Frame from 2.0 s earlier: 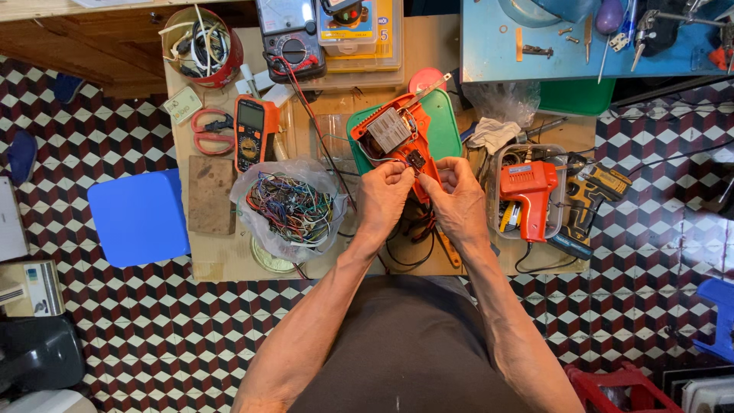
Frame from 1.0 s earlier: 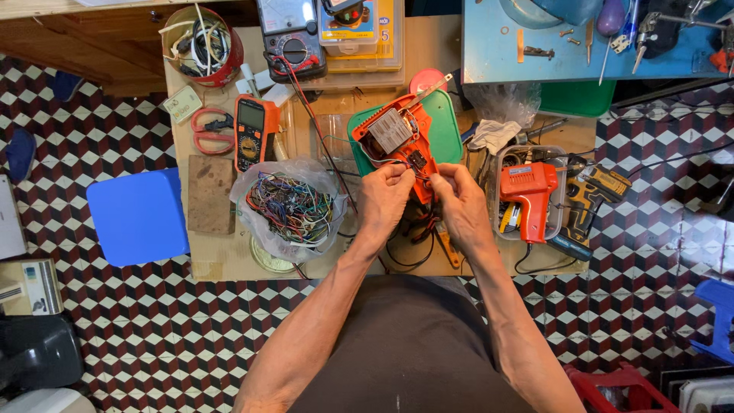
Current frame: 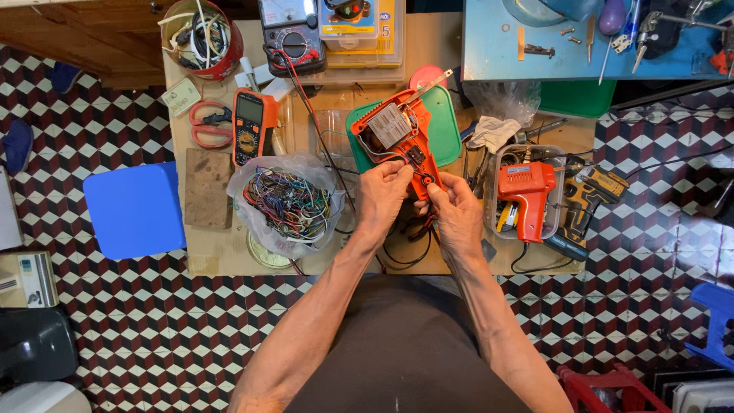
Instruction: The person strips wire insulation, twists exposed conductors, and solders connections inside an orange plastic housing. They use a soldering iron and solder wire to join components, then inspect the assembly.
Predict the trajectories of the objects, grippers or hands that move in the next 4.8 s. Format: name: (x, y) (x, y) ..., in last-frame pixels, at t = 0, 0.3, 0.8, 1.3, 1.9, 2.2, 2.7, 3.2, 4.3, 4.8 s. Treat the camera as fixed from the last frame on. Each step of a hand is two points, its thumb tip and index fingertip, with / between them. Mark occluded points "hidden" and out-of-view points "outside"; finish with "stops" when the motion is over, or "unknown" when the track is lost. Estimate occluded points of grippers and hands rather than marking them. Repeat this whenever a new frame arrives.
open orange soldering gun housing: (405, 139) (406, 141) (404, 141) (404, 140) (397, 142) (397, 141) (393, 140) stops
thin dark green wire: hidden hidden hidden hidden (382, 155) (385, 151) (398, 142) (364, 151) (384, 187) (399, 149)
left hand: (410, 165)/(406, 161) (429, 175)/(422, 179) (433, 180)/(416, 175) (425, 185)/(410, 176) (358, 144)/(362, 143) (373, 145)/(369, 141) (381, 168)/(386, 149) (319, 166)/(299, 142) (380, 184)/(383, 156) (380, 170)/(373, 166)
right hand: (432, 185)/(430, 175) (435, 190)/(431, 177) (434, 208)/(435, 186) (431, 207)/(432, 188) (412, 176)/(417, 163) (397, 161)/(398, 153) (411, 145)/(408, 141) (390, 150)/(388, 146) (398, 187)/(390, 193) (424, 142)/(423, 149)

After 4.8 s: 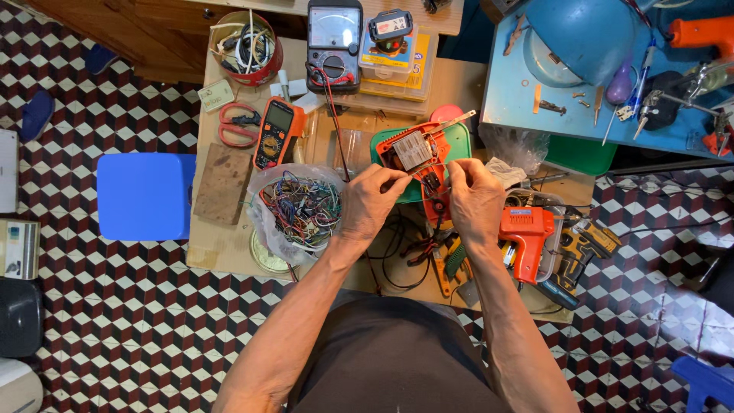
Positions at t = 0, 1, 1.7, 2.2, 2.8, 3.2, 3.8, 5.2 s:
thin dark green wire: (427, 166) (423, 162) (422, 162) (422, 163) (437, 161) (419, 165) (415, 168) (406, 170)
left hand: (407, 182)/(401, 178) (402, 173)/(390, 172) (411, 171)/(405, 192) (410, 172)/(417, 195) (433, 171)/(430, 162) (384, 170)/(379, 160) (401, 181)/(390, 173) (387, 173)/(380, 172)
right hand: (451, 164)/(448, 170) (445, 160)/(444, 171) (440, 165)/(439, 176) (439, 160)/(437, 172) (443, 161)/(441, 172) (443, 162)/(441, 173) (438, 166)/(435, 177) (444, 178)/(442, 181)

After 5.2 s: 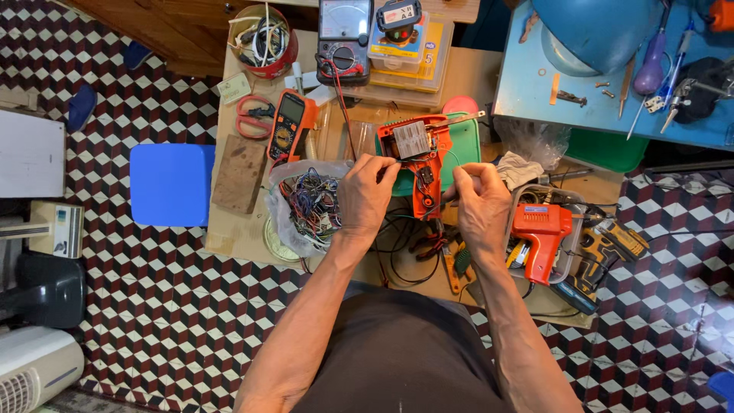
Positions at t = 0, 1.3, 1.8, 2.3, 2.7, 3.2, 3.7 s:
thin dark green wire: (417, 162) (427, 156) (424, 160) (429, 159) (432, 154) (429, 154) (424, 157)
right hand: (458, 171)/(456, 173) (460, 154)/(455, 159) (456, 156)/(454, 162) (460, 158)/(456, 164) (461, 157)/(458, 164) (458, 157)/(454, 165) (452, 161)/(449, 168)

